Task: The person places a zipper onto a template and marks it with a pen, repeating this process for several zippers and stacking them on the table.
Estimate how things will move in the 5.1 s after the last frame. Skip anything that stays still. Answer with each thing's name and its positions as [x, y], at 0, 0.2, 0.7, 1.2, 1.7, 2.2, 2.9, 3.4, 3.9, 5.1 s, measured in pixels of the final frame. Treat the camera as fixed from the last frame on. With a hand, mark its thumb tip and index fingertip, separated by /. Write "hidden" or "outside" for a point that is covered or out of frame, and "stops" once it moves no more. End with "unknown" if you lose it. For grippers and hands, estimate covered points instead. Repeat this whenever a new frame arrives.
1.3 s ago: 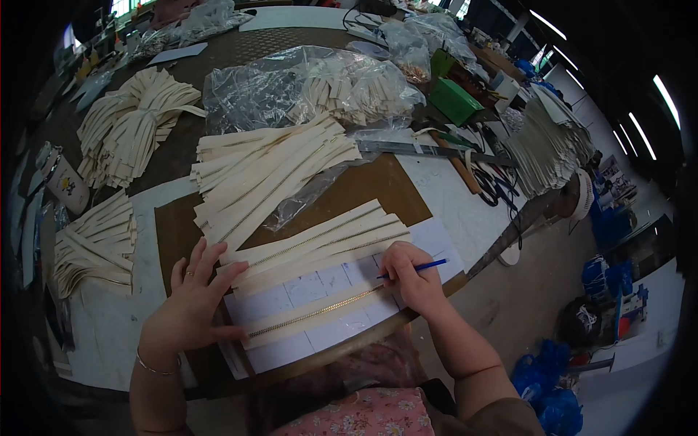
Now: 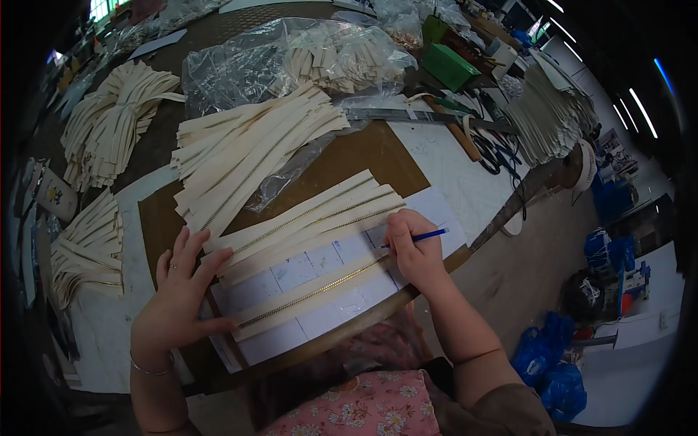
blue pen: [418, 238] [417, 238] [435, 257] [430, 261] [424, 265] [242, 195] [330, 333] [322, 305] [316, 309] [428, 245]
cream zipper with gold teeth: [322, 290] [323, 290] [323, 289] [323, 290] [324, 274] [309, 231] stops
cream zipper with gold teeth: hidden hidden hidden hidden hidden [254, 155] [290, 327] [291, 306] [296, 306] [319, 292]
left hand: [228, 332]/[225, 258] [229, 333]/[225, 258] [228, 334]/[224, 258] [228, 332]/[223, 257] [233, 315]/[226, 310] [207, 276]/[200, 249] [208, 275]/[202, 245] [232, 319]/[228, 263] [236, 327]/[231, 262] [234, 331]/[231, 262]
right hand: [391, 214]/[391, 242] [388, 216]/[390, 243] [403, 237]/[403, 261] [398, 246]/[397, 259] [402, 242]/[400, 231] [229, 209]/[218, 194] [293, 330]/[276, 314] [287, 308]/[282, 293] [282, 310]/[279, 296] [413, 224]/[400, 240]

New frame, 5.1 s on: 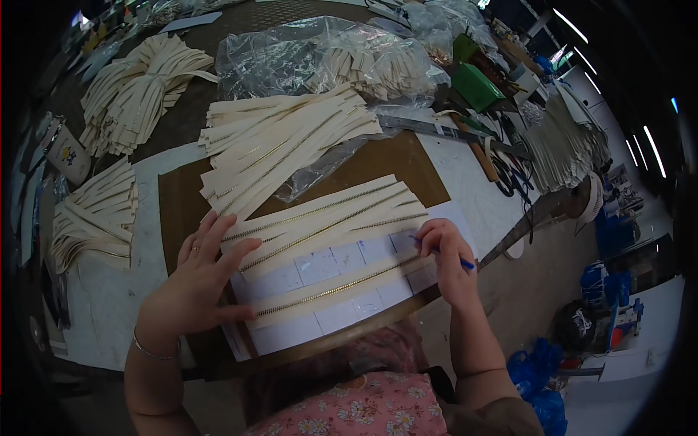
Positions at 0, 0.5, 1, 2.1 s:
blue pen: [449, 254] [441, 247] [440, 249] [436, 283]
right hand: [439, 233]/[423, 247] [426, 223]/[420, 251] [424, 223]/[419, 252] [416, 267]/[416, 257]

